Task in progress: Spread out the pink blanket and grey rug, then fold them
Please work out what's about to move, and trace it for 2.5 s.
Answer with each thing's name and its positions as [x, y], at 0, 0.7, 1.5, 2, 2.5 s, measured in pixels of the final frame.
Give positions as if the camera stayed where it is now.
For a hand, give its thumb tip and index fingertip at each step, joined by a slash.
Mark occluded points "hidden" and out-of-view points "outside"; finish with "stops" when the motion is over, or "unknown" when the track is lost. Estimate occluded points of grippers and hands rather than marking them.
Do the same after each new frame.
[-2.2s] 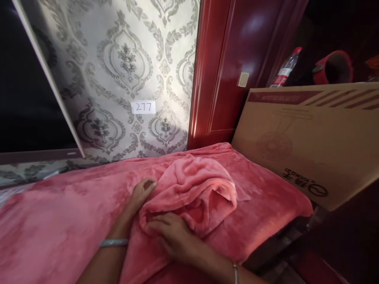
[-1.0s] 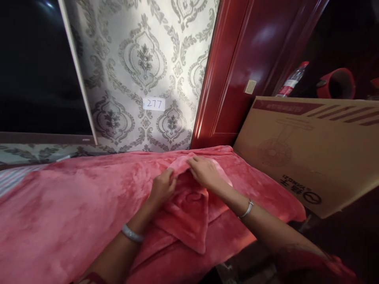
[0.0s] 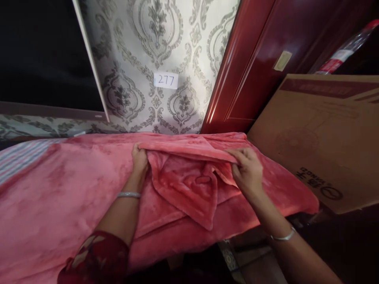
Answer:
right hand: [232, 163]/[222, 153] [219, 206]/[205, 202] [225, 222]/[218, 216] [219, 228]/[214, 220] [208, 215]/[201, 207]

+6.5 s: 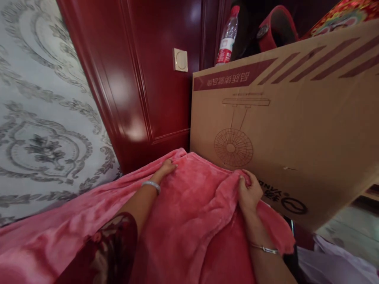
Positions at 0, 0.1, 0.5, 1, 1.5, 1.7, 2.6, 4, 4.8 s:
pink plush blanket: [175, 225] [177, 225] [174, 226] [140, 232] [128, 238] [126, 241] [121, 251] [128, 248] [130, 249]
left hand: [179, 163]/[177, 165] [180, 161]/[178, 162] [173, 162]/[172, 160] [199, 271]/[198, 262] [190, 264]/[201, 260] outside/[202, 272] outside [69, 236]/[77, 222] unknown
right hand: [243, 176]/[242, 171] [244, 176]/[243, 170] [245, 176]/[242, 170] [245, 178]/[242, 170] [246, 178]/[243, 170] [244, 178]/[241, 171] [263, 196]/[255, 187] [194, 159]/[194, 159] [200, 153]/[200, 152]

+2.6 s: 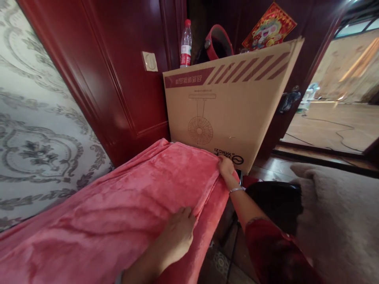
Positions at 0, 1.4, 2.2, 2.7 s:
pink plush blanket: [130, 213] [133, 217] [133, 225] [125, 222]
left hand: [189, 228]/[198, 227] [83, 218]/[83, 211] unknown
right hand: [222, 161]/[218, 157] [175, 147]/[175, 147] [179, 141]/[179, 141] [179, 148]/[177, 146]

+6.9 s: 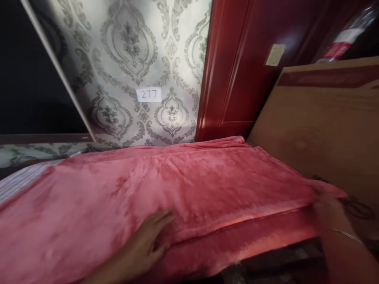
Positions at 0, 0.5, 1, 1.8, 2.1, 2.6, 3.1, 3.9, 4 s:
pink plush blanket: hidden [170, 198] [172, 195] [167, 196] [169, 188] [166, 198] [167, 181] [167, 187] [166, 182]
left hand: [163, 239]/[175, 217] [174, 161]/[180, 164] [184, 153]/[183, 156] [175, 149]/[172, 153] [178, 140]/[177, 136] [171, 152]/[169, 149] [177, 203]/[186, 201] [177, 227]/[181, 231] [178, 221]/[186, 220]

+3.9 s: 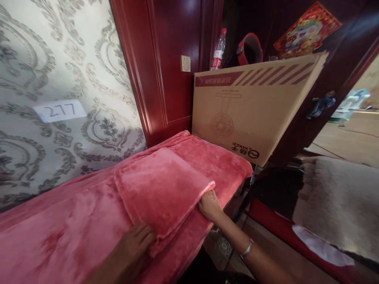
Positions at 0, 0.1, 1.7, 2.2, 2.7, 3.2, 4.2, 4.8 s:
pink plush blanket: [127, 213] [126, 207] [164, 189] [165, 186] [156, 203] [144, 220] [129, 236] [102, 243]
left hand: [149, 247]/[155, 248] [147, 241]/[156, 234] [169, 150]/[165, 150] [170, 148]/[167, 150] [151, 162]/[147, 162] [140, 169]/[133, 169] [147, 183]/[149, 179] [162, 263]/[165, 229]
right hand: [199, 196]/[194, 186] [198, 197]/[194, 186] [206, 183]/[207, 193] [210, 179]/[210, 188] [204, 185]/[209, 196] [189, 204]/[194, 214] [187, 219]/[193, 226] [168, 234]/[164, 223]

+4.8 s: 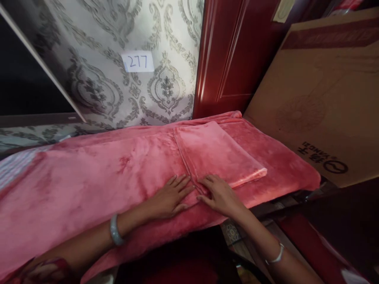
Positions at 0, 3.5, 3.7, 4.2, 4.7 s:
pink plush blanket: [151, 174] [203, 155] [211, 151] [220, 155] [206, 160]
left hand: [189, 208]/[196, 187] [210, 119]/[207, 120] [214, 109]/[211, 110] [225, 120]/[221, 122] [204, 124]/[200, 127]
right hand: [199, 192]/[197, 183] [253, 160]/[252, 155] [265, 153]/[265, 149] [272, 155]/[276, 157] [274, 156]/[278, 158]

